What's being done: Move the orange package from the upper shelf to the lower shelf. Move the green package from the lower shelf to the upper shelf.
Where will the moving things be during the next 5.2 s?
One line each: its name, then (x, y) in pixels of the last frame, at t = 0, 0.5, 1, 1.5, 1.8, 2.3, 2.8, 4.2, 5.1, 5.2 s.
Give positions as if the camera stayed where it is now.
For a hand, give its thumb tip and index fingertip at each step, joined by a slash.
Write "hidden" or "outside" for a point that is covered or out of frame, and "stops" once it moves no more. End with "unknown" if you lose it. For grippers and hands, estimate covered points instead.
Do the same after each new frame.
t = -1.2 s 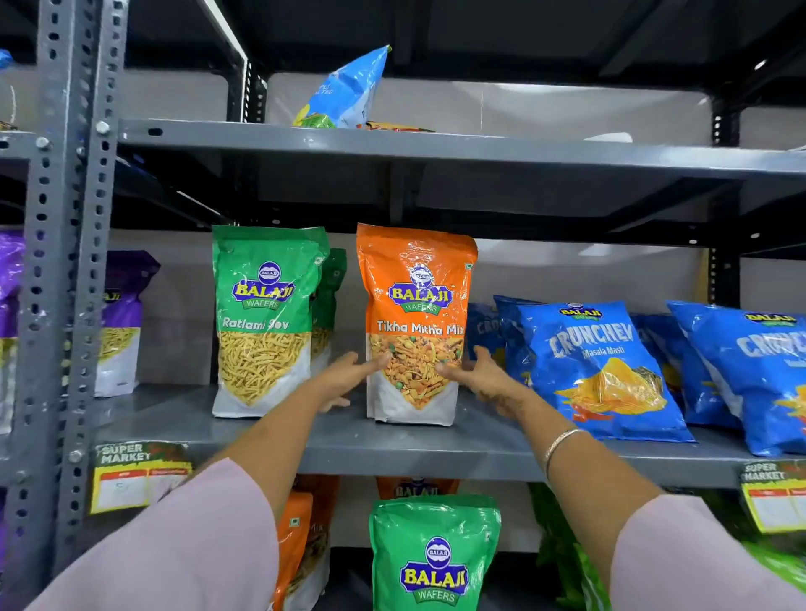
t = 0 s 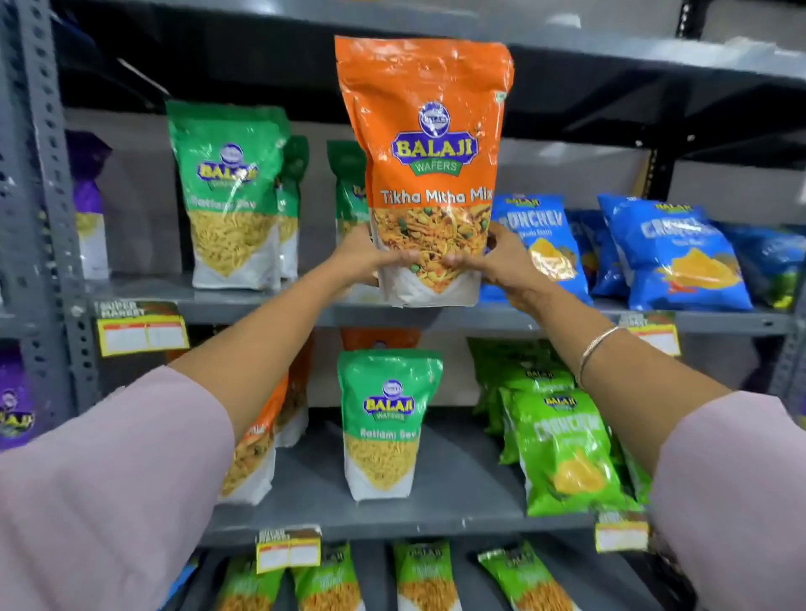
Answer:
orange Balaji Tikha Mitha Mix package: (426, 174) (486, 359) (482, 414) (478, 411) stops
green Balaji Ratlami Sev package: (384, 425) (384, 425) (384, 425) (384, 425) (384, 425) (385, 412) (368, 415) (381, 189) (377, 209) (377, 209)
left hand: (422, 256)/(404, 233) (484, 439)/(465, 396) (478, 479)/(453, 446) (478, 473)/(448, 446) (431, 489)/(406, 494) (378, 476)/(356, 465) (356, 480)/(338, 468) (366, 253)/(346, 252) (367, 259)/(330, 224) (389, 294)/(367, 255)
right hand: (444, 261)/(460, 231) (507, 440)/(515, 392) (494, 481)/(500, 442) (488, 479)/(491, 453) (468, 497)/(469, 504) (393, 478)/(415, 451) (373, 487)/(395, 452) (385, 259)/(394, 242) (409, 261)/(442, 236) (427, 276)/(463, 246)

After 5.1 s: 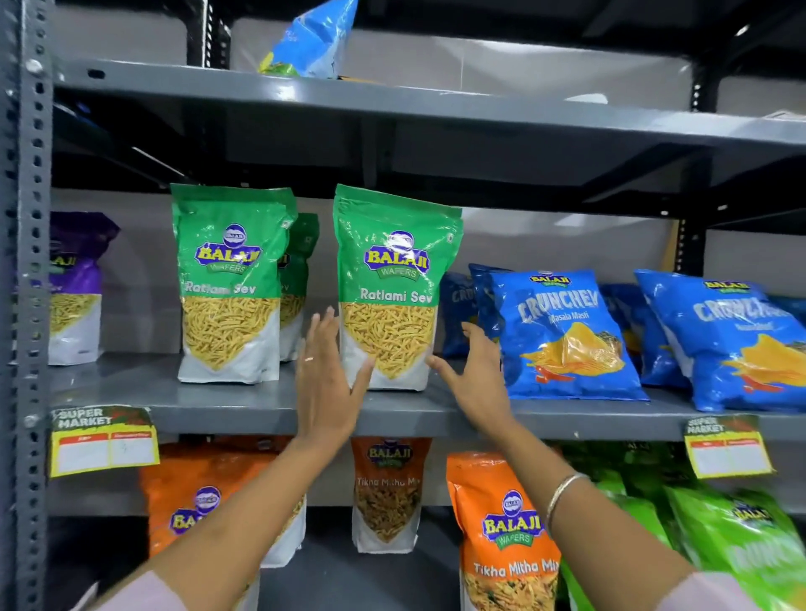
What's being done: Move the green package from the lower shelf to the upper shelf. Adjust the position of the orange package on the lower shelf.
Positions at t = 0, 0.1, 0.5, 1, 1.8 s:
orange Balaji Tikha Mitha Mix package: (506, 535) (506, 535) (506, 535) (505, 541) (394, 539)
left hand: (377, 355)/(335, 313) (403, 399)/(376, 351) (476, 555)/(431, 493) (497, 608)/(484, 577) (377, 601)/(372, 576)
right hand: (426, 354)/(463, 322) (448, 372)/(488, 335) (536, 481)/(597, 442) (525, 608)/(520, 558) (395, 603)/(414, 559)

